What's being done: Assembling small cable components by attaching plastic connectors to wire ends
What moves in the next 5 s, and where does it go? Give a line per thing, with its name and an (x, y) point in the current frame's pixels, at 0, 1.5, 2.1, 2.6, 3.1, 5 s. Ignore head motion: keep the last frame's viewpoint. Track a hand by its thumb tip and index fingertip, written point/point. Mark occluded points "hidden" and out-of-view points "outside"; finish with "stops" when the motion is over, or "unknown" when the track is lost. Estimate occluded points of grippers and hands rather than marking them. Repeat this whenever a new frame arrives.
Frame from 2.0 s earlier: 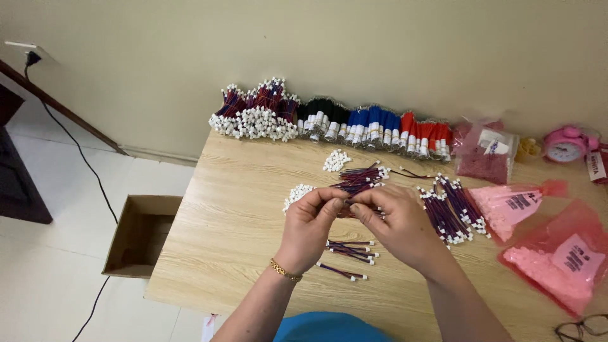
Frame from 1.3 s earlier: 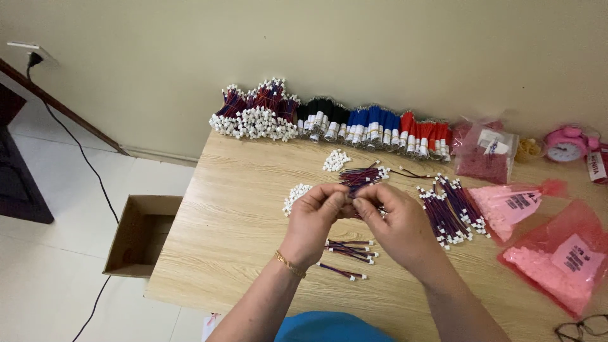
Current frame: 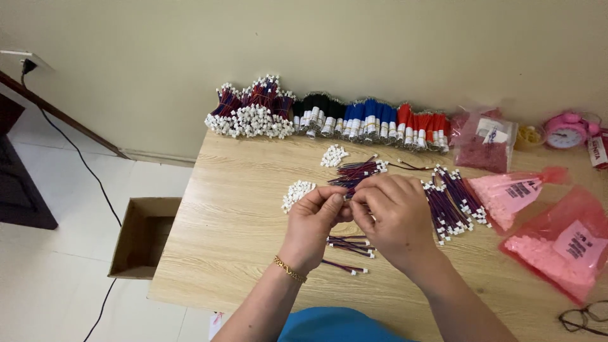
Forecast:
black-framed eyeglasses: (586, 315) (586, 315) (597, 327) (594, 331) outside hidden
left hand: (338, 197)/(345, 192) (311, 239)/(308, 229) (317, 249)/(317, 238) (325, 252)/(327, 243) (350, 231)/(351, 213) unknown
right hand: (354, 198)/(356, 203) (560, 289)/(576, 294) (591, 332)/outside outside outside unknown

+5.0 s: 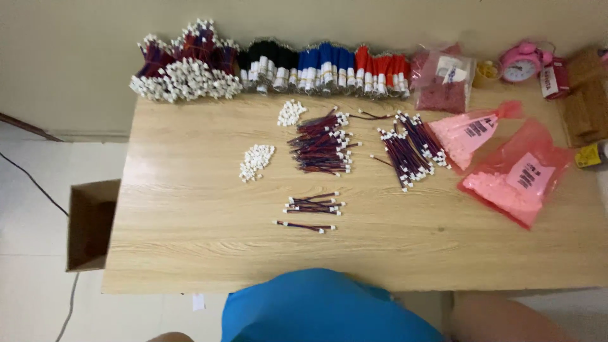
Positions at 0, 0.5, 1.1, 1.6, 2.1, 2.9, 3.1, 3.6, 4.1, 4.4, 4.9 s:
short red and blue cable: hidden hidden (326, 175) (330, 172) (361, 159) (324, 164) (311, 174) (303, 165) (304, 163) (303, 167) (300, 170)

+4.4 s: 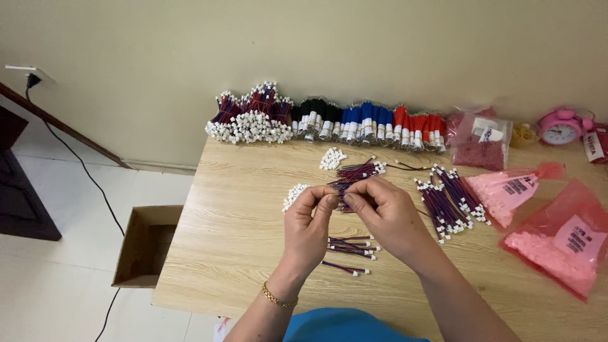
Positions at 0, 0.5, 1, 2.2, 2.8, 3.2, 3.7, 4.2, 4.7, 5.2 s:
short red and blue cable: (342, 197) (340, 198) (338, 202) (346, 236) (341, 196) stops
left hand: (331, 195)/(337, 195) (333, 198)/(338, 196) (330, 198)/(336, 200) (301, 215)/(299, 215) (323, 191)/(334, 187) (322, 197)/(334, 192) (323, 198)/(335, 192) (322, 197)/(333, 192) (324, 198)/(335, 195) (326, 198)/(336, 196)
right hand: (348, 197)/(345, 197) (347, 200)/(346, 202) (343, 202)/(343, 203) (345, 237)/(344, 239) (345, 196)/(346, 199) (345, 201)/(346, 206) stops

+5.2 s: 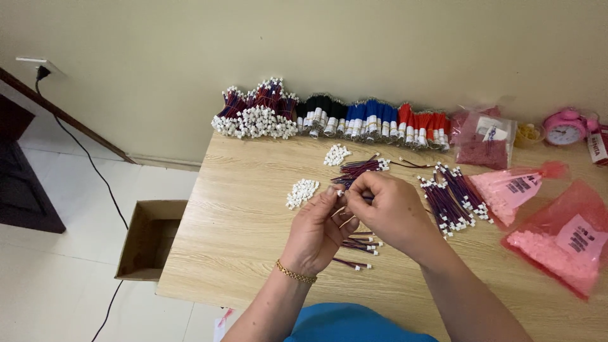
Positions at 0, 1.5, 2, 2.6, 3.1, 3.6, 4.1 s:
short red and blue cable: (348, 193) (347, 192) (342, 225) (346, 246) hidden hidden hidden
small white plastic connector: (340, 193) (340, 190) (329, 221) (321, 243) hidden hidden hidden
short red and blue cable: hidden hidden hidden (366, 206) (380, 188) (369, 199) (369, 193)
left hand: (332, 191)/(342, 189) (331, 189)/(340, 188) (334, 219)/(334, 223) (317, 237)/(316, 237) (343, 202)/(342, 187) (366, 203)/(374, 204) (358, 199)/(360, 198)
right hand: (349, 193)/(353, 202) (351, 190)/(355, 196) (346, 220)/(349, 220) (381, 213)/(389, 210) (397, 192)/(399, 186) (373, 205)/(375, 193) (387, 191)/(389, 179)

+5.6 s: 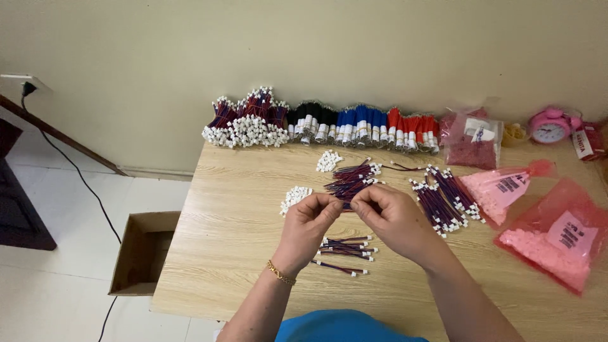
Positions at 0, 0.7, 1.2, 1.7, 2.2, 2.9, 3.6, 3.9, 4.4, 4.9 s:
short red and blue cable: (347, 202) (340, 236) (347, 220) (339, 204) (338, 210) stops
small white plastic connector: hidden hidden (283, 215) (326, 201) (324, 208) (327, 213) (331, 214) stops
left hand: (340, 203)/(341, 205) (296, 233)/(292, 230) (286, 217)/(283, 216) (320, 203)/(322, 195) (320, 209)/(327, 201) (320, 211)/(327, 211) stops
right hand: (355, 203)/(354, 206) (340, 242)/(342, 243) (345, 224)/(347, 226) (342, 210)/(344, 213) (341, 216)/(344, 220) stops

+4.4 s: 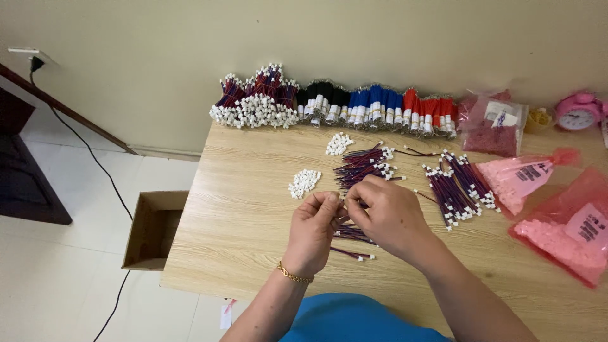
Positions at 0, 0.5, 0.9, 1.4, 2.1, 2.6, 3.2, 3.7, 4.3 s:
short red and blue cable: (347, 199) (347, 196) (348, 195) (350, 196) (349, 193) (345, 200) (352, 233) hidden hidden
small white plastic connector: (341, 197) (341, 194) (343, 193) (341, 191) (340, 191) (333, 213) (327, 229) hidden hidden
left hand: (334, 195)/(337, 198) (334, 194)/(337, 194) (337, 194)/(342, 196) (332, 189)/(334, 192) (333, 188)/(333, 182) (334, 195)/(334, 191) (325, 232)/(322, 230) (338, 202)/(336, 192) (367, 200)/(375, 201)
right hand: (348, 201)/(354, 206) (350, 201)/(353, 205) (349, 199)/(353, 203) (349, 200)/(348, 202) (351, 193)/(358, 198) (347, 197)/(351, 202) (384, 204)/(393, 199) (392, 201)/(396, 197) (377, 202)/(373, 187)

